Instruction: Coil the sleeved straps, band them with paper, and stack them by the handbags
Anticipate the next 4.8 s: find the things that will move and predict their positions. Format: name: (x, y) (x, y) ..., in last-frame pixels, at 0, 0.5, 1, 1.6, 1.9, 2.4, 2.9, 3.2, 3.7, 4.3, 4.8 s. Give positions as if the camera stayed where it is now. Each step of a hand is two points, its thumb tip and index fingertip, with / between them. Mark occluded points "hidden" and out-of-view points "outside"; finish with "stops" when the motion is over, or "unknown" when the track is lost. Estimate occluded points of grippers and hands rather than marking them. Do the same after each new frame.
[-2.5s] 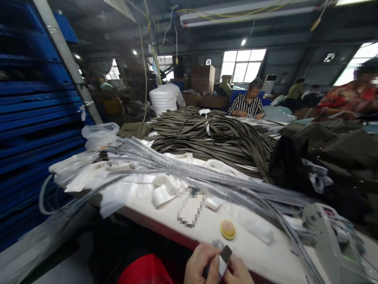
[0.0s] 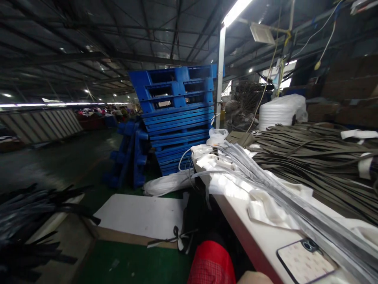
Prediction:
olive strap in clear sleeve: hidden (274, 258) (213, 220) outside (245, 279) outside outside outside (247, 255) (262, 255) outside

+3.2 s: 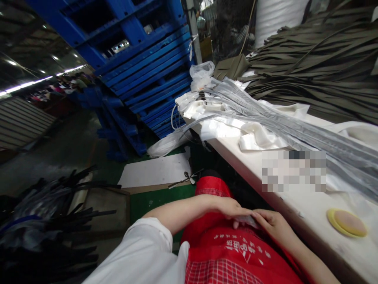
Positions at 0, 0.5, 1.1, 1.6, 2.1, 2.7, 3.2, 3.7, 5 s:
olive strap in clear sleeve: (246, 220) (234, 180) (246, 178) (250, 195) (255, 189) (218, 164) (227, 171) (210, 161) (236, 193)
left hand: (254, 221)/(241, 229) (238, 164)/(246, 157) (237, 165)/(254, 183) (251, 181)/(255, 215) (252, 192)/(240, 204) (215, 143)/(223, 138) (220, 157)/(219, 187) (204, 141)/(211, 160) (237, 170)/(240, 200)
right hand: (251, 215)/(246, 221) (239, 214)/(232, 222) (234, 205)/(232, 208) (253, 197)/(249, 181) (271, 200)/(268, 182) (249, 227)/(240, 232) (256, 191)/(248, 179) (245, 196)/(242, 188) (254, 198)/(249, 201)

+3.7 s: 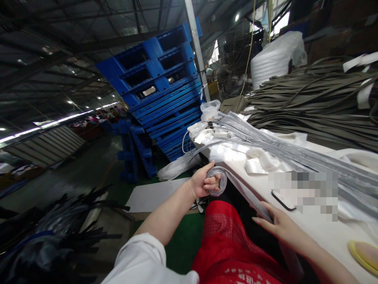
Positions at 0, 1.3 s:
olive strap in clear sleeve: (218, 180) (243, 212)
left hand: (212, 162)/(219, 177) (243, 190)/(247, 218)
right hand: (252, 216)/(250, 209) (260, 217)/(258, 222)

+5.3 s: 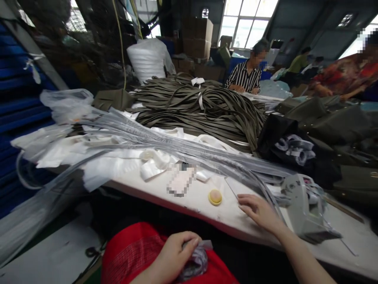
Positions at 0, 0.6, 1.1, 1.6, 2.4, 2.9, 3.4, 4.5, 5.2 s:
brown and white paper strip: (233, 190) (225, 197) (216, 203) (205, 250) (192, 245) (194, 250) (197, 247) (197, 240) (199, 252)

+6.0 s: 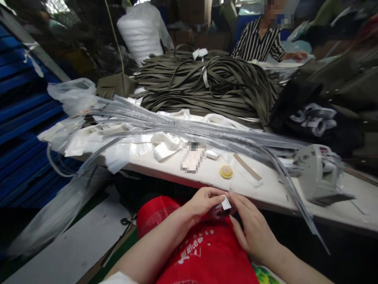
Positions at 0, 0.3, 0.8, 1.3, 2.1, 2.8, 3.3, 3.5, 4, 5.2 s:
olive strap in clear sleeve: (221, 208) (229, 200) (233, 203) (230, 195) (222, 191) (286, 151) hidden hidden hidden hidden
brown and white paper strip: (226, 204) (229, 198) (232, 200) (232, 197) (222, 190) (283, 149) hidden hidden hidden hidden
left hand: (228, 199)/(230, 197) (232, 193)/(231, 189) (235, 195)/(234, 191) (232, 195)/(229, 188) (217, 187)/(220, 183) unknown
right hand: (232, 217)/(225, 195) (340, 186)/(341, 174) (353, 196)/(345, 198) (261, 199)/(260, 205) (222, 199)/(220, 202) (276, 157)/(280, 155) (299, 95)/(297, 96) (274, 105)/(270, 108) (244, 142)/(245, 143) (239, 144)/(239, 146)

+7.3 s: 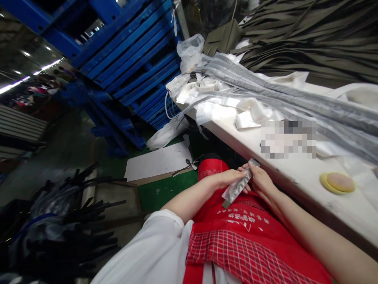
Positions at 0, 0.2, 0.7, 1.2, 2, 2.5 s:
olive strap in clear sleeve: (239, 186) (240, 183) (243, 188) (235, 183) (224, 167) (227, 178)
left hand: (250, 172)/(248, 186) (241, 186)/(238, 195) (236, 194)/(231, 207) (222, 168)/(231, 178) (214, 148)/(228, 152) (219, 179)/(212, 189)
right hand: (247, 161)/(243, 165) (252, 162)/(249, 165) (256, 174)/(255, 170) (236, 203)/(231, 199) (221, 204)/(222, 212) (235, 182)/(235, 178)

